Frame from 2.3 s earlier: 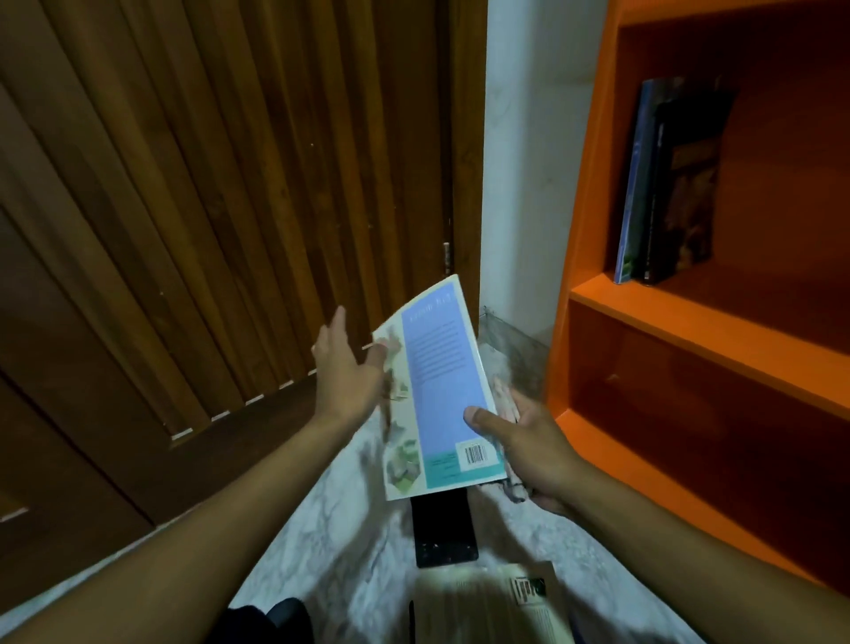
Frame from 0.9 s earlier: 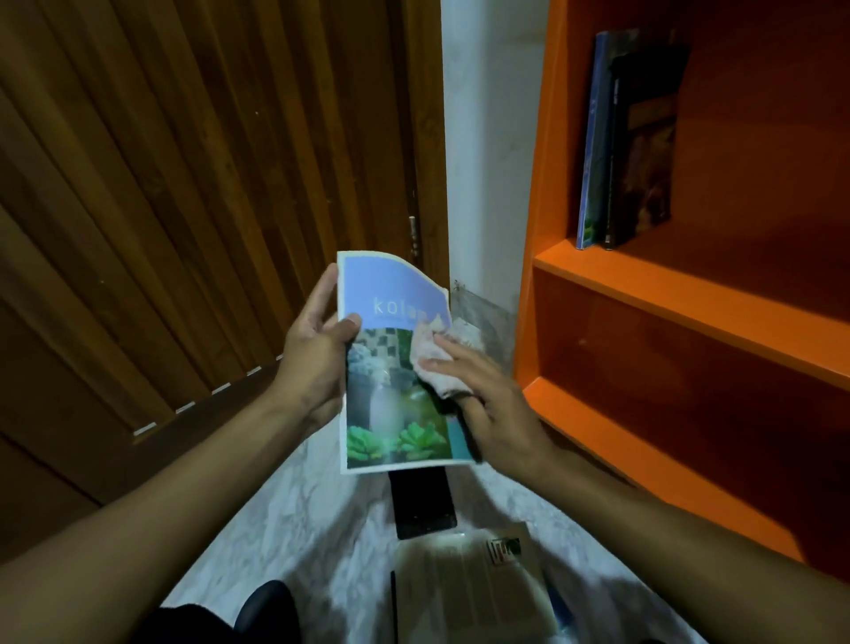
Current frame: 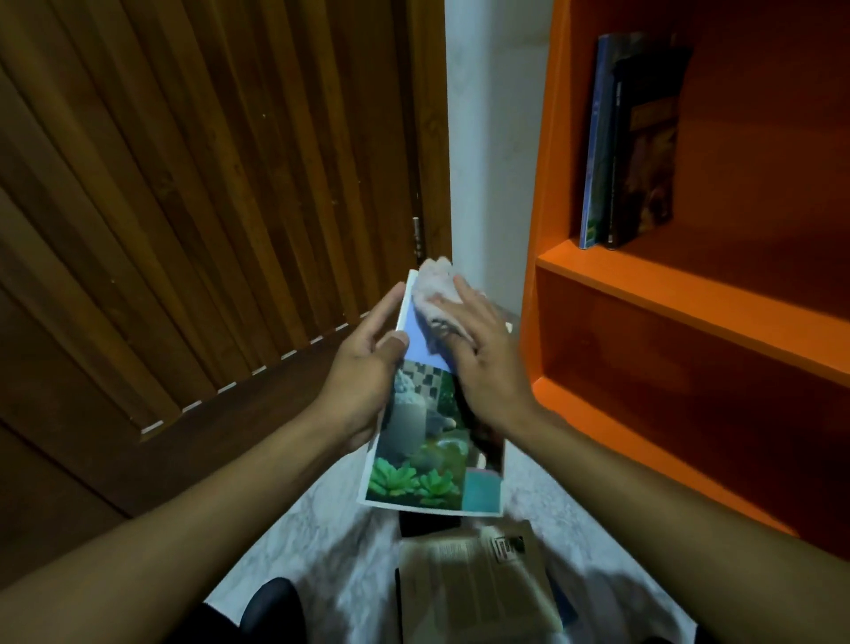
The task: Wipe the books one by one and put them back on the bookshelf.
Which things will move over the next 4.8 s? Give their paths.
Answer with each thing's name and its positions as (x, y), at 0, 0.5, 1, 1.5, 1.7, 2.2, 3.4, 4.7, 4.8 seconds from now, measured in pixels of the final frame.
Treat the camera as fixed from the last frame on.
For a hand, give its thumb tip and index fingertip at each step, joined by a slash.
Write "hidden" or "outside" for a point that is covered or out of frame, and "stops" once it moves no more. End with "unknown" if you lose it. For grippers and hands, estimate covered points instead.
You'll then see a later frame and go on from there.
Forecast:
thin lavender 'kolam hias' garden book: (432, 405) (393, 340) (419, 321) (540, 200) (632, 165) (669, 133) (651, 155) stops
white and pink checked cloth: (440, 297) (377, 455) (466, 393) (601, 246) (684, 209) (759, 206) (497, 367) (503, 372) (516, 362)
pale green 'Kompilasi Hukum Telematika' book: (475, 584) (475, 584) (475, 584) (475, 584) (475, 584) (475, 584) (475, 584) (486, 545) (477, 504)
left hand: (408, 333)/(407, 282) (331, 311)/(328, 279) (354, 283)/(366, 255) (470, 220)/(483, 215) (562, 189)/(566, 189) (626, 182)/(621, 164) (458, 497)/(442, 458) (460, 525)/(457, 514) (450, 482)/(440, 475)
right hand: (440, 323)/(422, 294) (433, 457)/(382, 460) (471, 347)/(464, 343) (629, 196)/(631, 197) (733, 154)/(741, 153) (812, 158)/(791, 195) (491, 355)/(491, 345) (503, 358)/(498, 350) (518, 350)/(511, 342)

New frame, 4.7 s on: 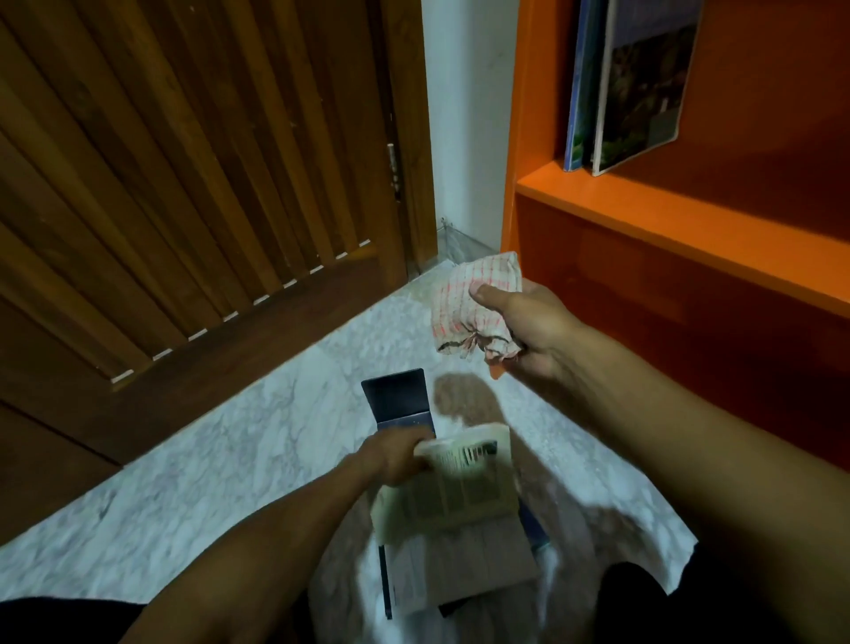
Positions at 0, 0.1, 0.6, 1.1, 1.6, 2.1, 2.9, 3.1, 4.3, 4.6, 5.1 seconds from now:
white and pink checked cloth: (473, 311) (487, 299) (522, 192) (377, 364) (458, 230) (402, 309) (441, 381) (468, 336) (534, 208) (430, 249) (380, 404)
pale green 'Kompilasi Hukum Telematika' book: (449, 483) (437, 445) (389, 287) (366, 258) (368, 354) (391, 348) (324, 268) (365, 286) (365, 338) (373, 345) (296, 305)
left hand: (435, 463)/(432, 453) (424, 423)/(414, 417) (354, 282)/(370, 274) (336, 262)/(356, 259) (366, 316)/(390, 329) (360, 307)/(390, 327) (279, 273)/(308, 266) (328, 289)/(357, 291) (350, 273)/(329, 214) (362, 267)/(350, 204) (258, 246)/(232, 203)
right hand: (472, 295)/(469, 287) (489, 287)/(482, 278) (521, 201)/(508, 172) (419, 380)/(372, 368) (468, 252)/(455, 212) (415, 343)/(385, 298) (452, 344)/(420, 354) (411, 328)/(402, 319) (532, 196)/(509, 197) (438, 288)/(417, 238) (427, 409)/(368, 397)

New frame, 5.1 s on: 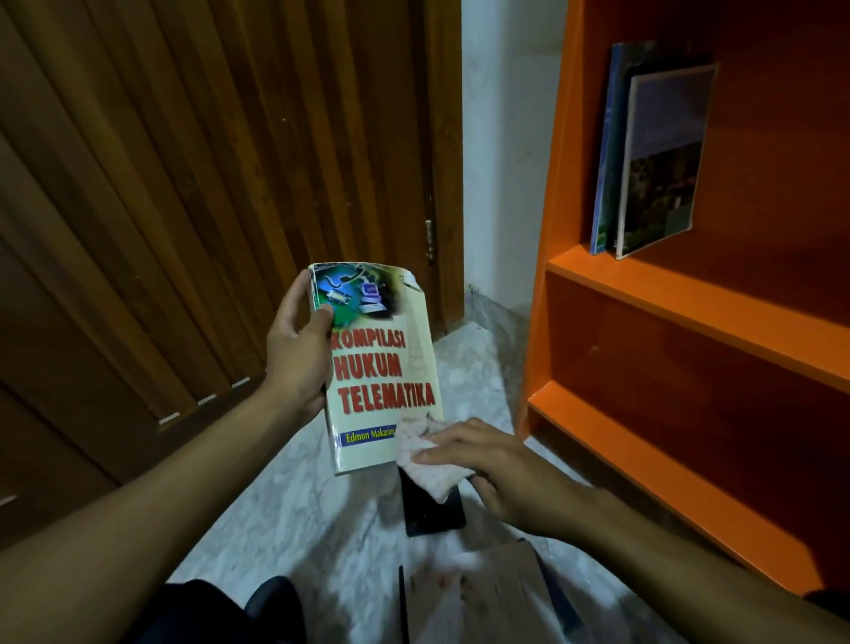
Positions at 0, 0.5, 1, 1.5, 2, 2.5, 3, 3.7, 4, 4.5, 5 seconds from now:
white and pink checked cloth: (428, 458) (427, 312) (375, 469) (455, 470) (539, 378) (701, 265) (809, 237) (648, 292) (522, 372) (472, 401) (491, 405)
pale green 'Kompilasi Hukum Telematika' book: (379, 365) (421, 430) (391, 360) (404, 355) (507, 266) (673, 157) (698, 157) (686, 177) stops
white 'Allah' hardcover book: (478, 595) (478, 595) (478, 595) (478, 595) (478, 595) (478, 595) (478, 595) (478, 595) (478, 595) (478, 595) (523, 522)
left hand: (331, 310)/(311, 273) (397, 340)/(397, 297) (341, 308)/(327, 274) (360, 284)/(348, 237) (445, 302)/(457, 270) (612, 210)/(600, 203) (640, 221)/(631, 203) (546, 254)/(546, 246) (457, 399)/(452, 382) (440, 602)/(427, 535) (466, 587)/(459, 554)
right hand: (471, 466)/(417, 450) (435, 331)/(424, 297) (414, 469)/(378, 469) (438, 408)/(433, 378) (535, 315)/(530, 295) (729, 183)/(751, 188) outside (648, 263)/(646, 268) (517, 347)/(518, 358) (468, 377)/(475, 384) (494, 373)/(490, 379)

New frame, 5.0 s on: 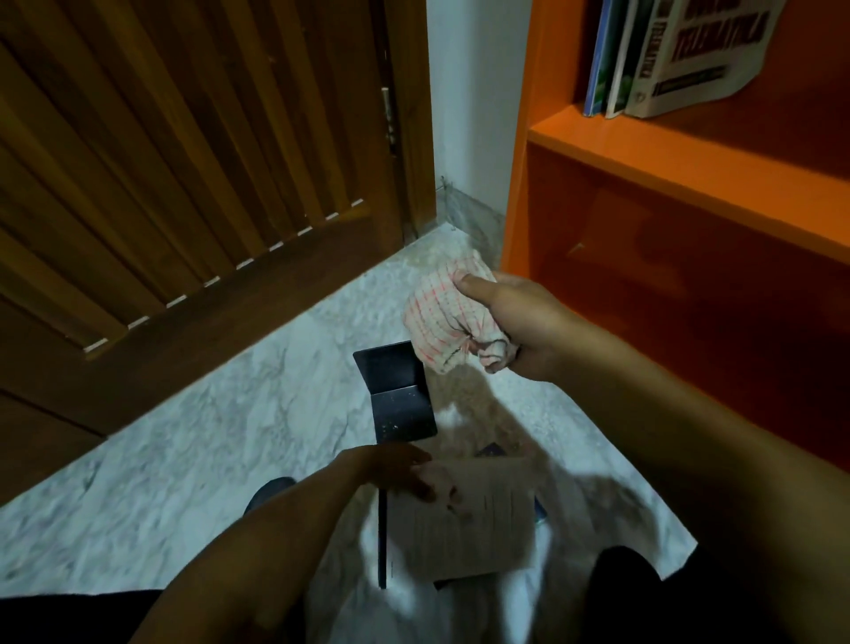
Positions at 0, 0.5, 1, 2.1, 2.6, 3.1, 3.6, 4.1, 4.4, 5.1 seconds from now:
white and pink checked cloth: (453, 316) (515, 284) (500, 280) (400, 285) (401, 258) (338, 259) (345, 402) (442, 391) (431, 281) (488, 257)
white 'Allah' hardcover book: (454, 518) (439, 429) (356, 158) (303, 261) (222, 294) (298, 279) (231, 233) (166, 285) (218, 288) (326, 279)
left hand: (434, 495)/(428, 463) (396, 350)/(393, 354) (344, 265)/(342, 225) (266, 194)/(291, 213) (245, 212)/(267, 231) (293, 209)/(313, 224) (178, 187)/(209, 196) (252, 222)/(278, 233) (359, 225)/(295, 160) (299, 228)/(246, 177)
right hand: (456, 278)/(453, 285) (522, 269)/(520, 254) (467, 263)/(465, 246) (418, 338)/(362, 301) (417, 277)/(380, 230) (320, 308)/(303, 248) (368, 403)/(327, 392) (380, 322)/(373, 306) (379, 329)/(397, 294) (501, 211)/(476, 225)

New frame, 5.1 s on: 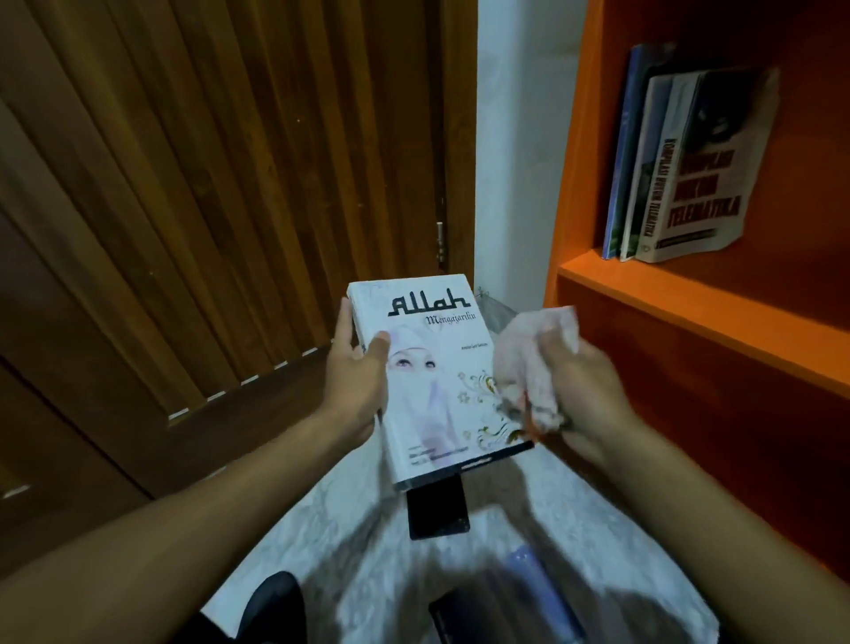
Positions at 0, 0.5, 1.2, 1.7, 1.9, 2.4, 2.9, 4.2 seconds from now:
white and pink checked cloth: (531, 365) (516, 319) (424, 458) (444, 319) (427, 375) (419, 494) (487, 438) (826, 258)
white 'Allah' hardcover book: (436, 378) (472, 424) (367, 377) (458, 430) (443, 393) (370, 356) (427, 343) (756, 151)
left hand: (388, 334)/(353, 296) (425, 350)/(416, 302) (317, 322)/(300, 294) (423, 339)/(425, 304) (390, 330)/(388, 300) (310, 302)/(295, 280) (372, 280)/(382, 260) (679, 200)/(660, 183)
right hand: (541, 332)/(522, 340) (497, 352)/(484, 321) (459, 461)/(409, 445) (434, 353)/(421, 316) (418, 414)/(397, 368) (423, 458)/(396, 448) (467, 384)/(468, 373) outside

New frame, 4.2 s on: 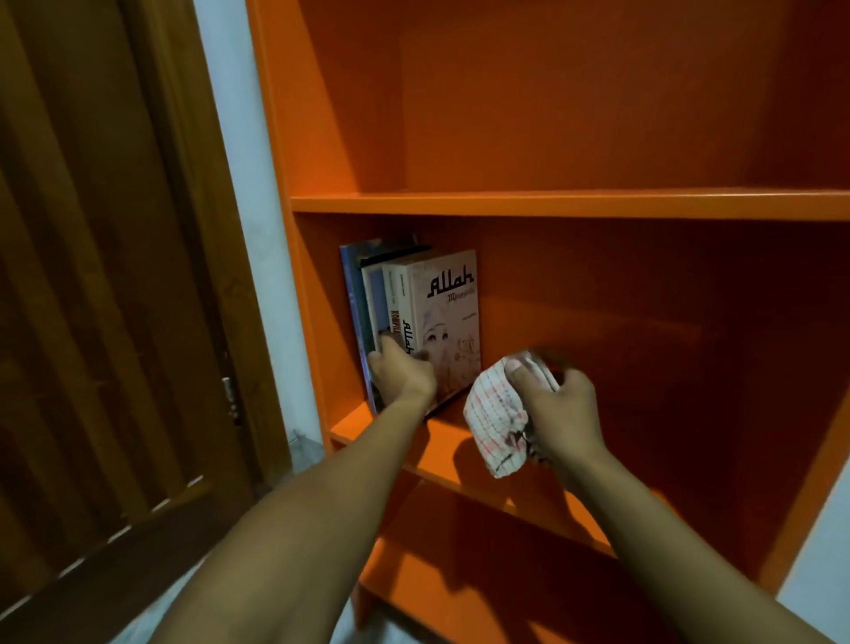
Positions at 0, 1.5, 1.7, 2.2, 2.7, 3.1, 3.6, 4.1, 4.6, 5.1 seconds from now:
white and pink checked cloth: (505, 414) outside outside outside (306, 629) (313, 613) (297, 624) (284, 528) outside (224, 643)
white 'Allah' hardcover book: (442, 329) (416, 352) stops
left hand: (414, 360)/(398, 345) outside outside outside outside (138, 643)/(162, 627) outside/(155, 608) (160, 641)/(194, 616) (60, 604)/(96, 584) (46, 623)/(80, 620)
right hand: (509, 361)/(519, 365) (229, 628)/(232, 622) (250, 617)/(258, 610) (246, 628)/(255, 614) (300, 615)/(301, 605) (310, 600)/(298, 598) (257, 625)/(245, 605) (271, 544)/(261, 516) outside (241, 606)/(223, 609)

